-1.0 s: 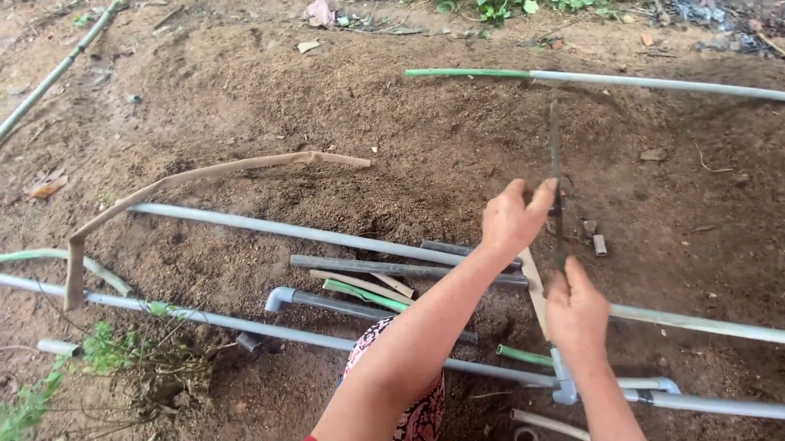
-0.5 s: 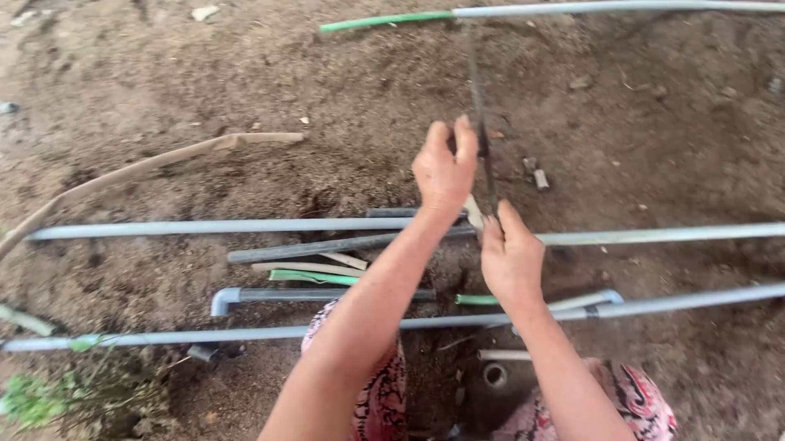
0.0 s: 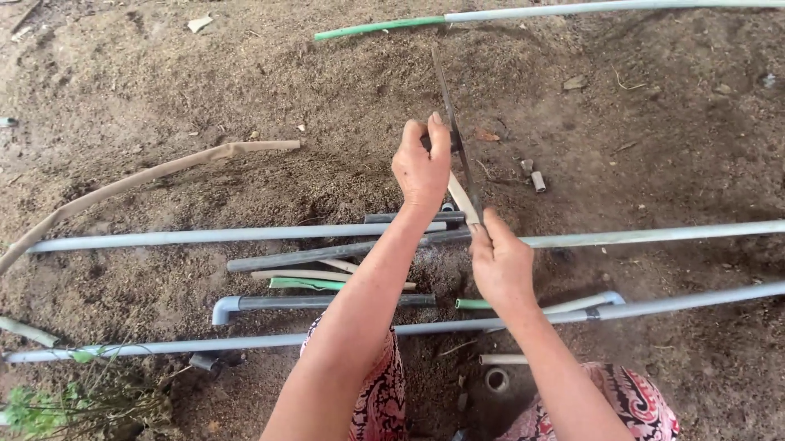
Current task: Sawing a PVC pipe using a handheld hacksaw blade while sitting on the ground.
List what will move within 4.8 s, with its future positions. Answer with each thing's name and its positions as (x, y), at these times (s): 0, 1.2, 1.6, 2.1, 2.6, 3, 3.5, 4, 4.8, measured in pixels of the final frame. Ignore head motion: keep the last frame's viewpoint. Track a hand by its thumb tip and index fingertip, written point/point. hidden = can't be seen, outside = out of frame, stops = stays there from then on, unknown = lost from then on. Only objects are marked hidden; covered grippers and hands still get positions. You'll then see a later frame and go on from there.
hacksaw blade: (456, 137) (431, 157) (427, 144) (432, 154) (428, 160) (441, 155) (435, 161) (425, 163) (439, 143)
short dark PVC pipe piece: (453, 142) (415, 133) (417, 137) (419, 136) (407, 132) (431, 143) (422, 139) (403, 131) (429, 134)
left hand: (434, 119)/(433, 139) (388, 109)/(402, 124) (395, 111)/(405, 127) (391, 110)/(404, 125) (384, 116)/(394, 130) (407, 116)/(416, 134) (397, 116)/(407, 133) (383, 113)/(393, 126) (404, 112)/(414, 125)
right hand: (471, 227)/(476, 208) (456, 245)/(451, 217) (460, 236)/(455, 210) (460, 248)/(455, 218) (457, 253)/(453, 224) (466, 245)/(463, 215) (464, 250)/(459, 223) (458, 254)/(452, 224) (462, 238)/(460, 207)

